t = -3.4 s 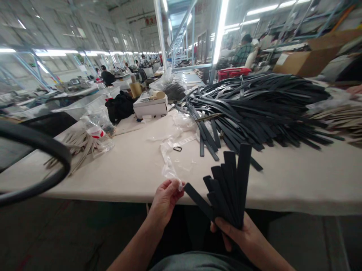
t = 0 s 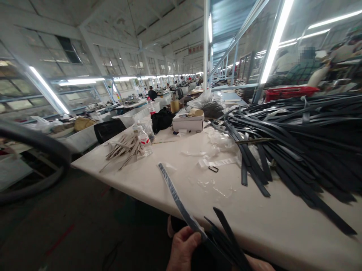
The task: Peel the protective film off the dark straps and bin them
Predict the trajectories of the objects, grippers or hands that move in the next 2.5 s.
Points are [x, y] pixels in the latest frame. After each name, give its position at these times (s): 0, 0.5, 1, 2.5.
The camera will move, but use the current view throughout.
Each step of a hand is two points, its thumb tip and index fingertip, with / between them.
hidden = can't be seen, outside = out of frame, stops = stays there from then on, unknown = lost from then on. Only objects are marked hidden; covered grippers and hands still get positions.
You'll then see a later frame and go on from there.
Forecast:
bunch of dark straps: hidden hidden [238, 252] outside
dark strap: [187, 216] [193, 216] [197, 212] [205, 245]
clear plastic film sleeve: [174, 194] [181, 197] [188, 200] [218, 270]
left hand: [204, 237]/[207, 232] [223, 255]/[224, 253] [237, 265]/[239, 264] [186, 173]/[190, 171]

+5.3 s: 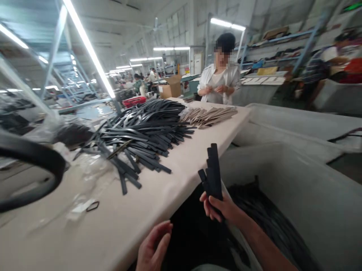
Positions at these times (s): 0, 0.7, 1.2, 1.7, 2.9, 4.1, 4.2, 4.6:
bunch of dark straps: [214, 184] [172, 199] hidden hidden [128, 192] [137, 188] [136, 191] [159, 180]
dark strap: hidden [160, 214] hidden hidden [115, 225] [125, 221] [124, 223] [142, 205]
clear plastic film sleeve: [80, 209] [80, 209] [80, 201] [82, 201] [96, 222] [109, 226] [108, 225] [114, 220]
right hand: [209, 197]/[202, 201] [162, 225]/[170, 242] unknown

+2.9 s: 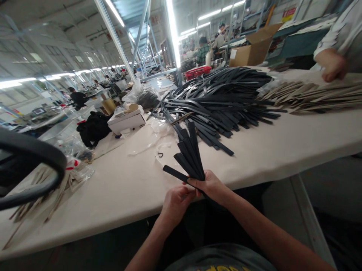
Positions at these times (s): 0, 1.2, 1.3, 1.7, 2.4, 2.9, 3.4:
bunch of dark straps: [192, 157] [199, 157] [199, 159] [224, 158] [232, 192] [226, 190] [206, 202]
dark strap: [180, 176] [187, 177] [187, 178] [201, 172] [214, 192] [204, 195] [178, 201]
clear plastic film sleeve: [165, 167] [174, 174] [174, 173] [177, 172] [178, 170] [170, 169] [158, 178]
left hand: [195, 193]/[199, 198] [203, 192]/[206, 196] [203, 191]/[206, 196] [198, 184]/[197, 187] [195, 175]/[195, 178] [195, 184]/[197, 186] [177, 197]/[179, 195]
right hand: [186, 180]/[186, 185] [196, 181]/[200, 185] [197, 182]/[200, 186] [210, 178]/[208, 178] [224, 200]/[223, 203] [217, 204]/[217, 212] [201, 215]/[206, 227]

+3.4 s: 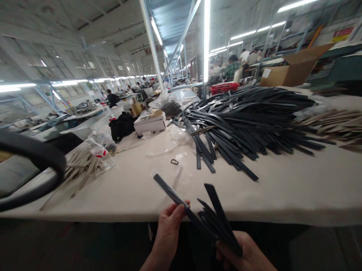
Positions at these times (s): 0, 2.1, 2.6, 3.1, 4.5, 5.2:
bunch of dark straps: [219, 224] hidden hidden [213, 238] hidden [288, 208]
dark strap: [189, 213] [172, 220] [176, 221] [175, 212] [170, 263] [250, 270]
clear plastic film sleeve: [173, 184] [155, 199] [163, 207] [166, 203] outside outside
left hand: [189, 208]/[191, 207] [191, 238]/[195, 237] [201, 246]/[203, 249] [202, 239]/[205, 241] [161, 184]/[166, 179] [258, 252]/[257, 254]

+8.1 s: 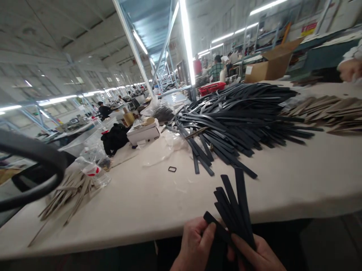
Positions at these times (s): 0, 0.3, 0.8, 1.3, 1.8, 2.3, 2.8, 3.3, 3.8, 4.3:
bunch of dark straps: [236, 212] [235, 211] [234, 210] [232, 209] [241, 217] [240, 214] [206, 206] [175, 198] [157, 208] [169, 197]
dark strap: [222, 232] [221, 229] [220, 224] [220, 220] [226, 226] [226, 220] [195, 219] [164, 217] [151, 228] [161, 218]
clear plastic film sleeve: [158, 160] [158, 160] [159, 157] [154, 185] [154, 185] [157, 183] [107, 185] [122, 220] [121, 226] [130, 224]
left hand: [215, 223]/[223, 238] [169, 174]/[170, 170] [142, 160]/[141, 161] [131, 203]/[128, 199] [180, 200]/[179, 190] [146, 196]/[144, 196] [107, 191]/[107, 187] [155, 221]/[153, 225] [167, 241]/[166, 245] [174, 246]/[179, 250]

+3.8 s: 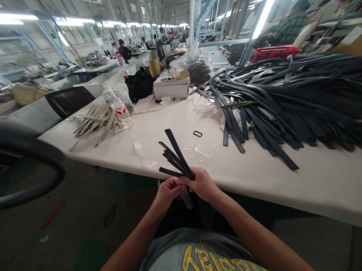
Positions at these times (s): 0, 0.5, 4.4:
bunch of dark straps: [180, 160] [195, 156] [239, 204]
dark strap: [173, 173] [184, 169] [191, 171]
clear plastic film sleeve: [148, 162] [156, 163] [196, 176]
left hand: [186, 186]/[182, 188] [192, 191]/[192, 195] [224, 204]/[226, 205]
right hand: [181, 178]/[185, 182] [189, 176]/[191, 182] [234, 211]/[232, 221]

